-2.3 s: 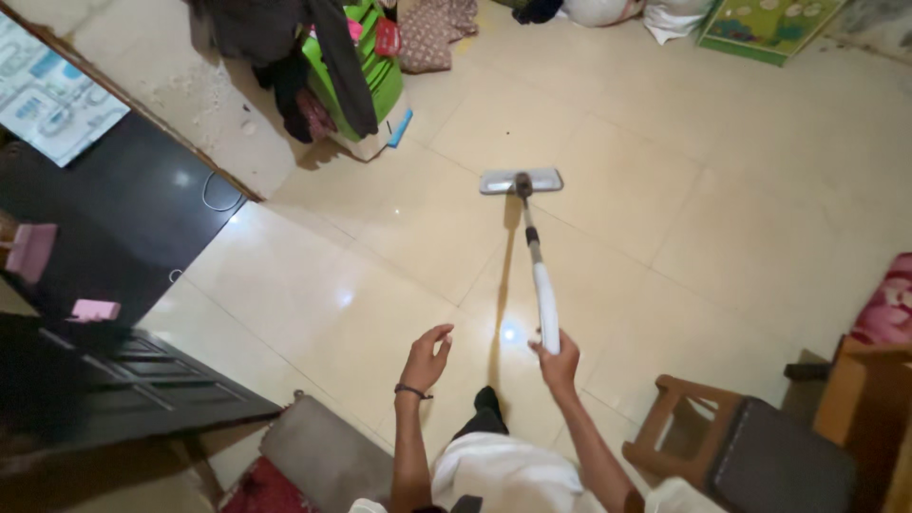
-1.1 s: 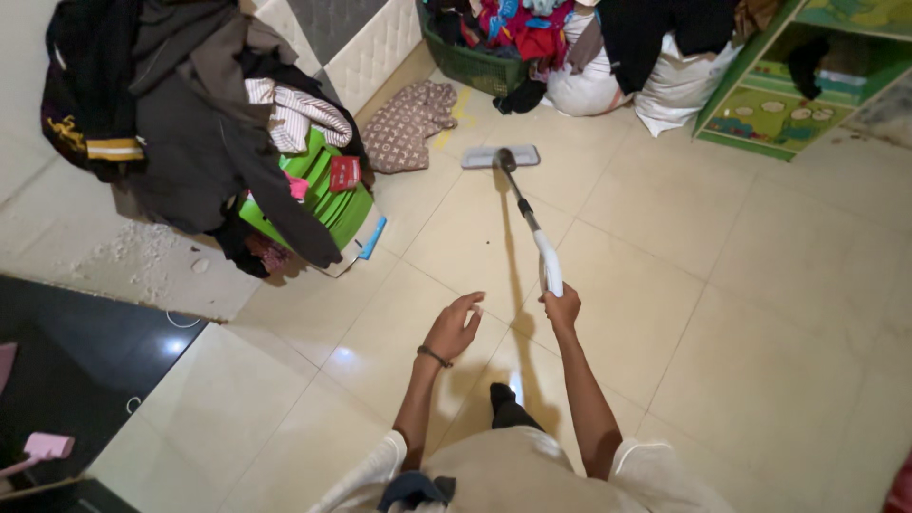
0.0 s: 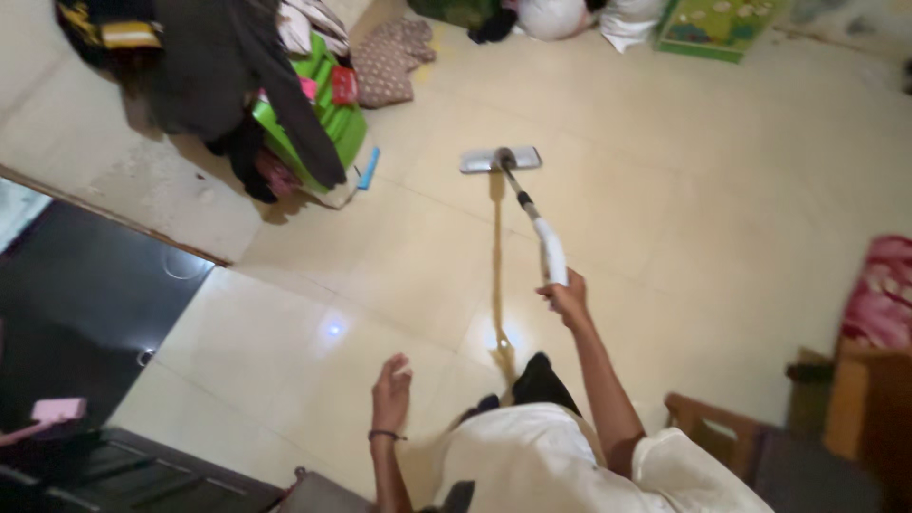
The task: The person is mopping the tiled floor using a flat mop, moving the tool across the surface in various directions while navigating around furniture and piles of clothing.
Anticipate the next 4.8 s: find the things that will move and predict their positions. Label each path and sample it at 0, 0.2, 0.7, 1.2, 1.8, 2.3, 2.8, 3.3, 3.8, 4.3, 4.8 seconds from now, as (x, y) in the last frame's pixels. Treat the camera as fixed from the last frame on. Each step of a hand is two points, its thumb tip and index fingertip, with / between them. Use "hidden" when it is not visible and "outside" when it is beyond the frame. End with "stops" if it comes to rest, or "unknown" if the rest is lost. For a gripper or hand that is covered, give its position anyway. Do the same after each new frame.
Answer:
flat mop with white handle: (527, 204) (531, 228) (600, 328) (560, 376) (552, 284) (550, 184) (578, 66) (532, 60) (478, 177) (485, 229) (488, 315)
left hand: (407, 373)/(401, 356) (409, 351)/(403, 332) (514, 450)/(518, 434) (533, 495)/(536, 474) (530, 379)/(531, 365) (548, 253)/(553, 257) (596, 99)/(592, 112) (516, 120)/(521, 74) (454, 264)/(446, 217) (474, 315)/(459, 264) (436, 413)/(443, 354)
right hand: (540, 290)/(546, 278) (549, 316)/(550, 314) (642, 455)/(647, 441) (545, 504)/(562, 481) (534, 374)/(546, 371) (564, 239)/(548, 255) (599, 96)/(579, 118) (668, 140)/(653, 149) (619, 270)/(606, 269) (648, 369)/(637, 359) (652, 491)/(640, 478)

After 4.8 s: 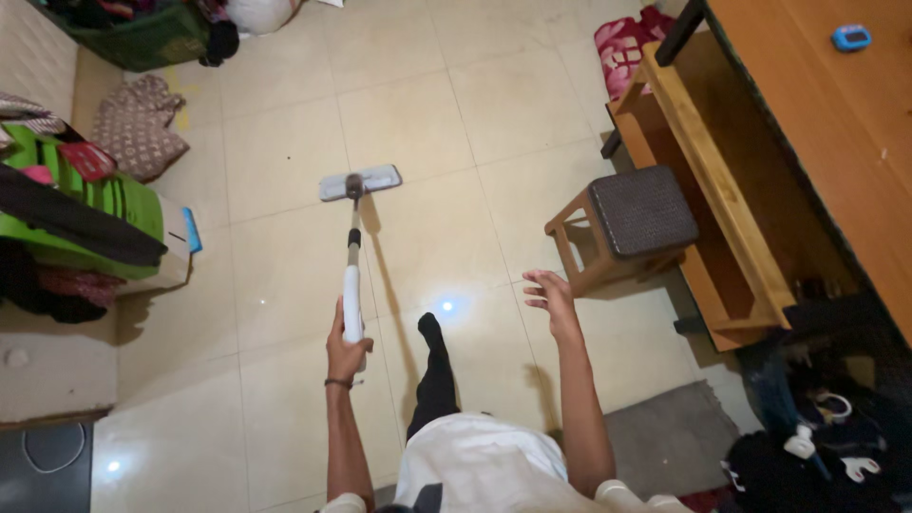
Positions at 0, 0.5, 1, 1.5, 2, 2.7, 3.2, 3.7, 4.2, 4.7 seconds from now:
flat mop with white handle: (353, 244) (337, 226) (321, 148) (312, 73) outside (307, 29) (307, 106) (348, 161) (374, 209) (354, 186)
left hand: (367, 346)/(341, 298) (350, 328)/(327, 283) (335, 242)/(316, 201) (324, 157)/(309, 120) (302, 48)/(265, 10) (328, 88)/(300, 59) (328, 188)/(301, 153) (372, 238)/(349, 203) (397, 291)/(379, 253) (373, 272)/(365, 232)
right hand: (541, 274)/(531, 274) (496, 234)/(490, 237) (425, 135)/(421, 140) (404, 84)/(401, 90) (390, 23)/(387, 30) (393, 71)/(390, 77) (390, 134)/(388, 140) (453, 197)/(450, 199) (553, 288)/(548, 288) (462, 226)/(458, 230)

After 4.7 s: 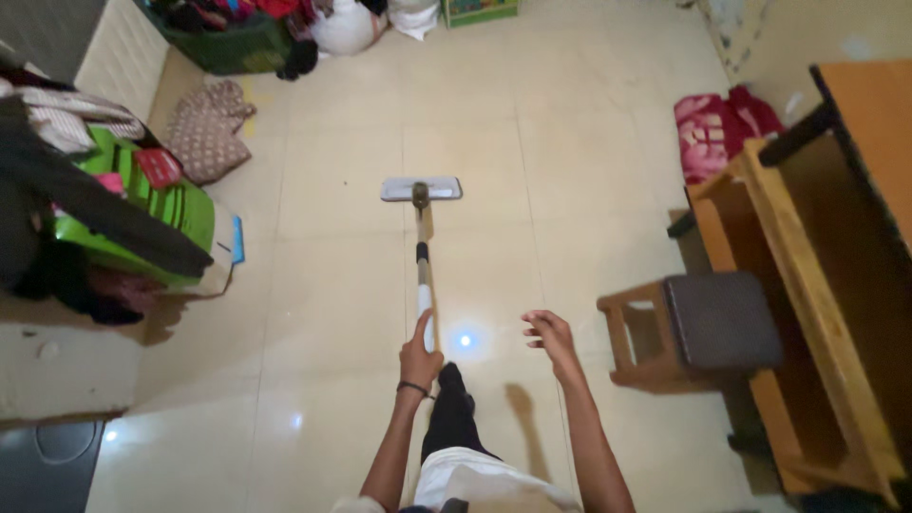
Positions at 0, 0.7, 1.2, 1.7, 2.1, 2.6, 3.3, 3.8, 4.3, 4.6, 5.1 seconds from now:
flat mop with white handle: (422, 256) (392, 126) (409, 41) (408, 24) (421, 66) (415, 132) (473, 193) (471, 232) (451, 171) (445, 130) (464, 30)
left hand: (429, 352)/(427, 307) (394, 192)/(382, 162) (403, 106)/(398, 78) (406, 82)/(402, 59) (426, 133)/(423, 103) (404, 211)/(407, 177) (469, 277)/(470, 239) (461, 321)/(464, 284) (437, 253)/(435, 215) (430, 203)/(430, 169) (434, 89)/(444, 65)
right hand: (532, 315)/(526, 316) (439, 180)/(440, 182) (459, 99)/(460, 99) (467, 85)/(471, 88) (485, 118)/(488, 120) (469, 172)/(471, 172) (572, 300)/(576, 294) (563, 309)/(562, 304) (531, 217)/(532, 213) (498, 164)/(500, 161) (520, 97)/(520, 95)

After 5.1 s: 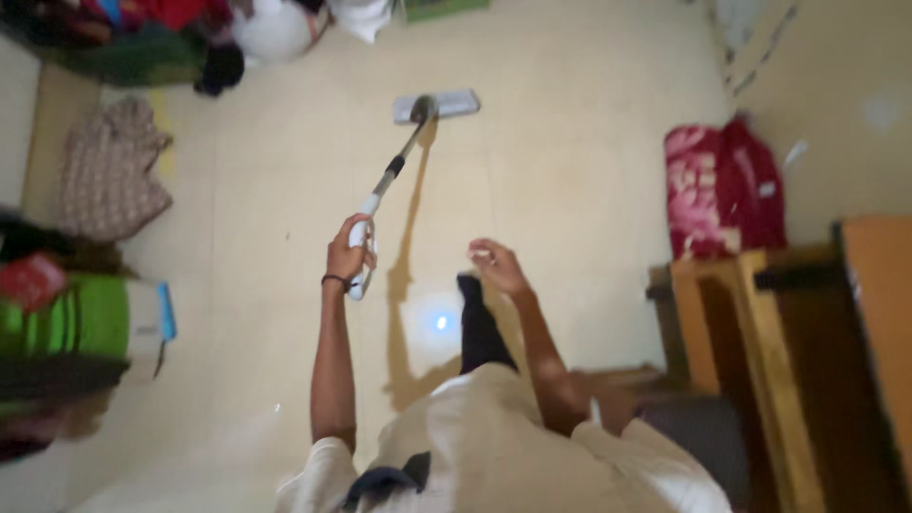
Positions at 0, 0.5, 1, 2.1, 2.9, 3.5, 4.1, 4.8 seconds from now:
flat mop with white handle: (392, 171) (438, 36) (431, 45) (412, 343) (448, 494) (427, 390) (440, 270) (434, 82)
left hand: (356, 253)/(367, 220) (419, 91)/(422, 64) (436, 93)/(433, 60) (407, 446)/(409, 402) outside (415, 483)/(417, 444) (448, 369)/(449, 329) (431, 144)/(429, 114)
right hand: (468, 257)/(470, 246) (506, 133)/(509, 128) (512, 160)/(515, 155) (488, 462)/(494, 437) outside (516, 463)/(518, 442) (511, 355)/(516, 339) (513, 151)/(516, 144)

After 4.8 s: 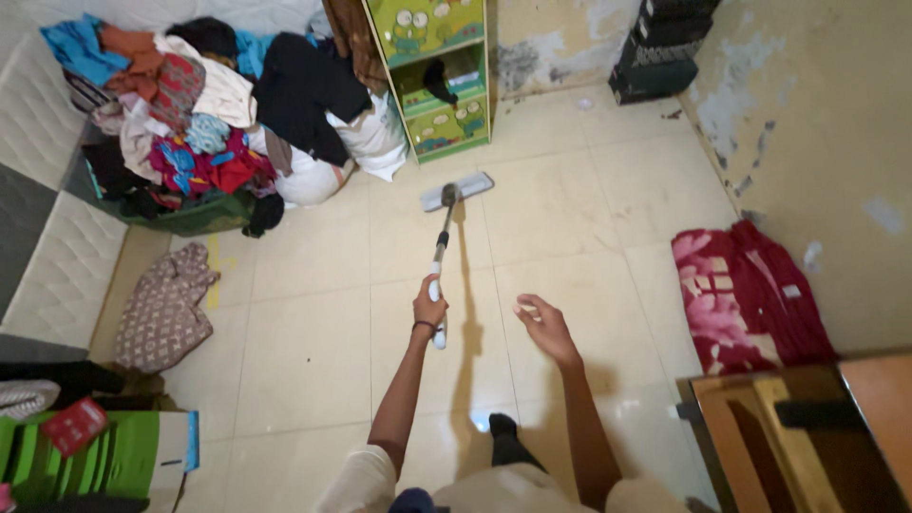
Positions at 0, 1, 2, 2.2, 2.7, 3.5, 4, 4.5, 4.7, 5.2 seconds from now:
flat mop with white handle: (442, 244) (393, 409) outside outside outside (420, 375) (476, 281) (464, 322) (452, 366) outside
left hand: (441, 298)/(438, 272) (381, 508)/(389, 464) outside outside outside (389, 452)/(399, 434) (461, 347)/(468, 328) (471, 387)/(473, 359) (463, 435)/(462, 403) outside
right hand: (515, 310)/(519, 300) (480, 489)/(484, 473) outside outside outside (492, 457)/(499, 437) (534, 374)/(540, 361) (532, 443)/(542, 428) (484, 501)/(497, 476) outside

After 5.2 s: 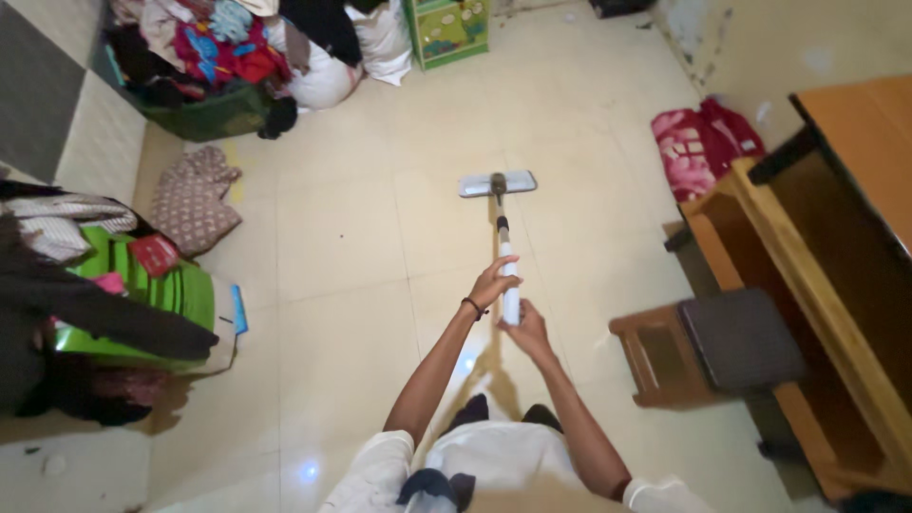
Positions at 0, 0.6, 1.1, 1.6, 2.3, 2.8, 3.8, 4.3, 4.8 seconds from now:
flat mop with white handle: (503, 229) (575, 399) (550, 435) (489, 285) (498, 135) (536, 85) (490, 155) (435, 199) (385, 304)
left hand: (518, 278)/(516, 256) (467, 469)/(467, 446) (498, 469)/(506, 450) (410, 353)/(409, 332) (418, 239)/(414, 221) (484, 107)/(491, 93) (379, 192)/(388, 182) (333, 217)/(340, 205) (304, 345)/(316, 340)
right hand: (495, 319)/(510, 300) outside outside (449, 378)/(473, 361) (469, 201)/(479, 198) (521, 152)/(531, 145) (477, 227)/(485, 226) (408, 270)/(421, 271) (320, 409)/(339, 406)

